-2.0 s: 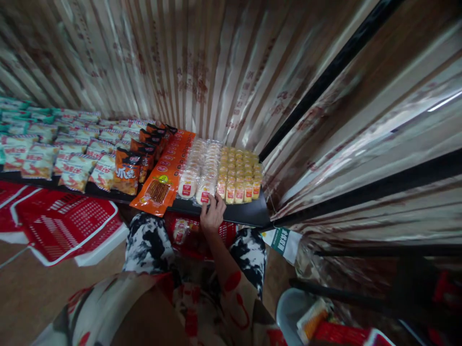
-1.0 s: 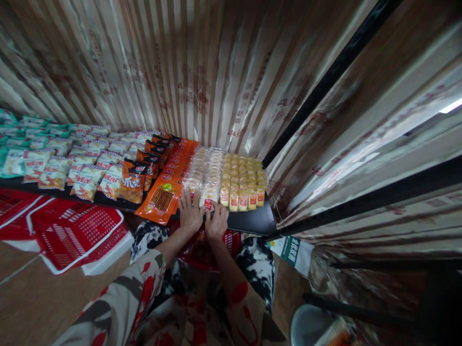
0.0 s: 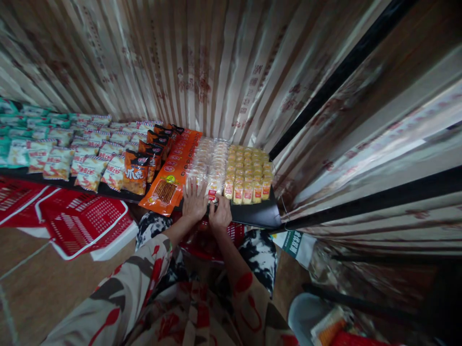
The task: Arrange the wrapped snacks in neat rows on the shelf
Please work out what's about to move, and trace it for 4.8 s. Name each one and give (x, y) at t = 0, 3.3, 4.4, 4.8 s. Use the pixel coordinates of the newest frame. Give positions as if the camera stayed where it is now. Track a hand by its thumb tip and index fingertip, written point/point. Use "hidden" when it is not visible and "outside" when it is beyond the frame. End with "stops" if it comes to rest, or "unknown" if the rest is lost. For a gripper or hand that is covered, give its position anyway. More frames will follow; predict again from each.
right hand: (213, 201)/(215, 195) (201, 224)/(200, 224) (206, 235)/(204, 230) (204, 238)/(200, 231)

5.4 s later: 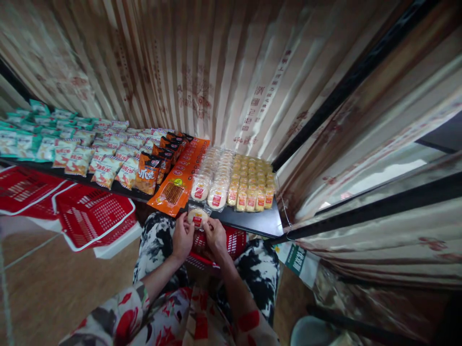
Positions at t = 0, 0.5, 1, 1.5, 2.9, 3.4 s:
round white wrapped cake with red label: (197, 218) (196, 200) (198, 197) (198, 195) stops
left hand: (192, 223)/(188, 214) (194, 210)/(187, 197) (196, 207)/(189, 194) (197, 205)/(194, 192) (199, 203)/(195, 191) (199, 202)/(195, 190)
right hand: (204, 222)/(201, 223) (203, 208)/(205, 200) (203, 210)/(204, 198) (203, 210)/(201, 203) (216, 208)/(212, 198) (215, 210)/(212, 196)

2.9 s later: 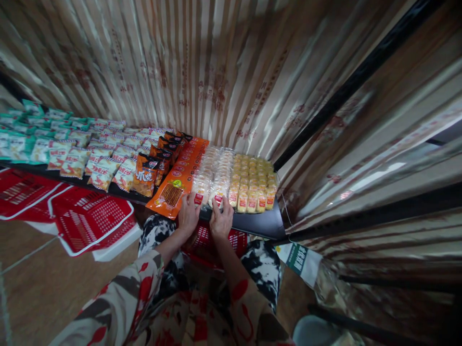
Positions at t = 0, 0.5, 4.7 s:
left hand: (198, 205)/(195, 193) (199, 204)/(195, 192) (203, 239)/(200, 235)
right hand: (216, 210)/(212, 200) (216, 212)/(212, 198) (206, 240)/(204, 239)

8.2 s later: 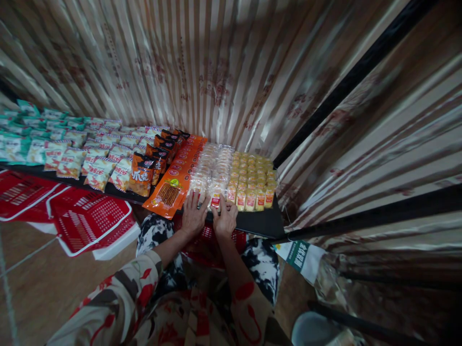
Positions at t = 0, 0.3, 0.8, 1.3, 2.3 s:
left hand: (206, 211)/(209, 197) (205, 211)/(210, 199) (207, 211)/(210, 198) (207, 213)/(211, 199) (206, 220)/(209, 205)

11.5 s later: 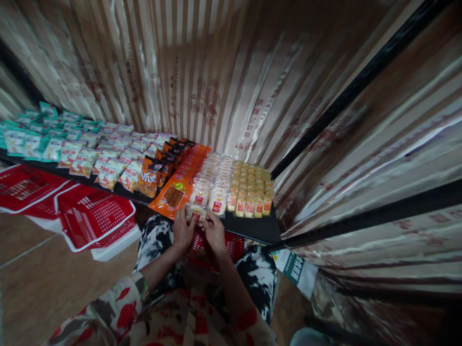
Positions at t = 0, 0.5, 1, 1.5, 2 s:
round white wrapped cake with red label: (197, 212) (197, 204) stops
left hand: (193, 216)/(187, 205) (197, 207)/(188, 193) (199, 207)/(191, 193) (199, 207)/(194, 194) (201, 210)/(199, 199)
right hand: (203, 218)/(201, 213) (203, 212)/(204, 204) (206, 211)/(205, 202) (215, 214)/(213, 204) (216, 216)/(214, 205)

